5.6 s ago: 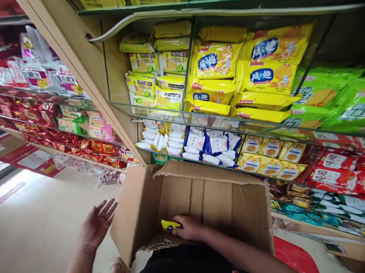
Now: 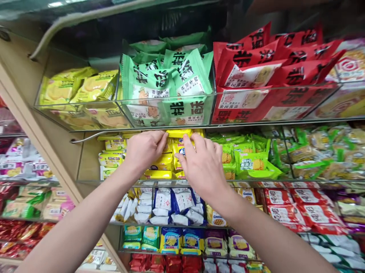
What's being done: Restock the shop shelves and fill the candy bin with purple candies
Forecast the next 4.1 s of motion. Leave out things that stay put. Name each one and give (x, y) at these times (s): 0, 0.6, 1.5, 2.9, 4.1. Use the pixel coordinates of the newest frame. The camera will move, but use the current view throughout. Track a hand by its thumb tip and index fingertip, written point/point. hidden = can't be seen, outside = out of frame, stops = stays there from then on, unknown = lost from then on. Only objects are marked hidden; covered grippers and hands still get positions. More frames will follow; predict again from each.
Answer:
yellow cracker packet with blue logo: (178, 134) (166, 142) (159, 149) (157, 153) (157, 153)
bright green snack packet: (252, 163) (252, 163) (252, 163) (252, 163) (272, 138)
left hand: (166, 135)/(161, 141) (151, 152)/(152, 149) (152, 159)/(158, 145) (166, 180)/(169, 153) (254, 164)/(246, 161)
right hand: (178, 153)/(183, 136) (175, 161)/(173, 158) (169, 166)/(170, 161) (187, 182)/(183, 168) (283, 141)/(277, 136)

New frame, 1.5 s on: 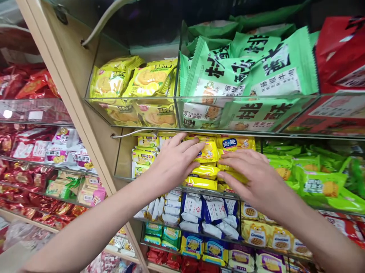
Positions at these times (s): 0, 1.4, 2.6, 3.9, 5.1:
bright green snack packet: (321, 185) (321, 185) outside (340, 165) hidden
left hand: (198, 161)/(203, 146) (211, 187)/(216, 157) (333, 185)/(316, 179) (320, 188)/(319, 156) outside
right hand: (222, 174)/(219, 167) (250, 198)/(244, 180) outside (324, 195)/(315, 172) outside/(197, 266)

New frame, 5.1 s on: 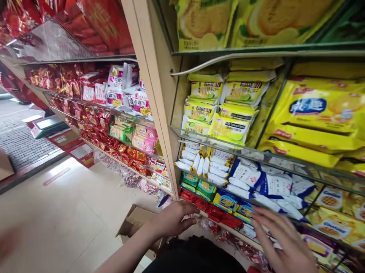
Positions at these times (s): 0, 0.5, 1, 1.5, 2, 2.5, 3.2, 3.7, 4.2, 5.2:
small yellow-and-white lemon biscuit packet: (205, 77) hidden hidden hidden (196, 86) (162, 134) (185, 124) (178, 121) hidden hidden
small yellow-and-white lemon biscuit packet: (251, 76) hidden hidden hidden hidden hidden hidden hidden (244, 85) (231, 89)
left hand: (196, 223)/(205, 216) (163, 157)/(154, 144) (168, 153)/(160, 141) (168, 155)/(161, 142) (160, 164)/(157, 152) (161, 138)/(160, 117) (153, 150)/(154, 141) (173, 146)/(184, 132) (195, 153)/(197, 131) (202, 134)/(207, 112)

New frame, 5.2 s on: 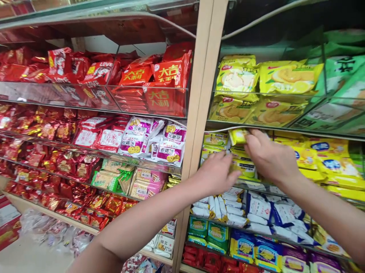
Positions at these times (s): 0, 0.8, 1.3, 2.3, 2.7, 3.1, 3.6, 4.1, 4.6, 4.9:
small yellow-and-white lemon biscuit packet: (238, 137) (238, 151) (223, 152) (222, 153) (204, 165) (189, 158) (204, 171) (226, 203) (215, 152) (214, 154)
left hand: (242, 173)/(233, 154) (220, 172)/(232, 153) (203, 171)/(218, 153) (198, 171)/(208, 156) (197, 163)/(203, 153) (181, 159)/(185, 150) (194, 167)/(198, 157) (216, 199)/(218, 188) (223, 175)/(224, 163) (230, 179)/(218, 162)
right hand: (251, 145)/(249, 141) (241, 149)/(240, 144) (228, 152)/(230, 147) (227, 153)/(223, 144) (222, 163)/(220, 161) (225, 166)/(219, 165) (223, 166)/(222, 169) (239, 204)/(232, 199) (222, 154)/(219, 153) (240, 143)/(238, 138)

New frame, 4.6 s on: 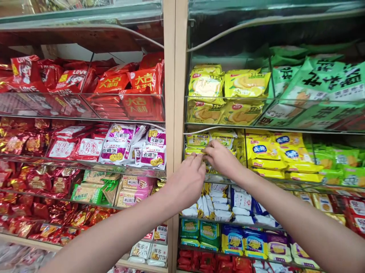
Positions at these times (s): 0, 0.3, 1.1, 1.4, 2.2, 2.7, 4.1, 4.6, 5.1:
small yellow-and-white lemon biscuit packet: hidden (220, 135) (215, 152) (210, 166) (206, 154) (201, 161) stops
left hand: (203, 175)/(205, 163) (211, 177)/(201, 162) (211, 171)/(206, 147) (205, 168)/(197, 141) (189, 180)/(202, 173) (190, 188)/(198, 178) (209, 181)/(200, 164) (210, 182)/(208, 167) (177, 251)/(187, 250)
right hand: (203, 154)/(201, 154) (218, 143)/(216, 139) (225, 163)/(221, 153) (220, 179)/(215, 165) (212, 153)/(208, 146) (207, 162)/(202, 153) (220, 155)/(216, 152) (254, 183)/(249, 179) (217, 258)/(212, 260)

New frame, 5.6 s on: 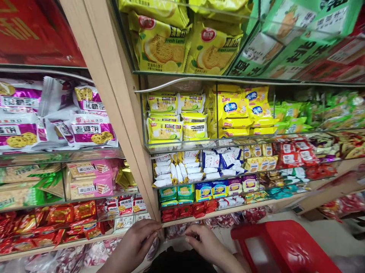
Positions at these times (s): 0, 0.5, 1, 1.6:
left hand: (156, 233)/(164, 229) (170, 216)/(180, 201) (177, 207)/(174, 185) (175, 210)/(174, 188)
right hand: (188, 238)/(184, 239) (200, 217)/(194, 218) (173, 162)/(177, 161) (170, 166)/(170, 160)

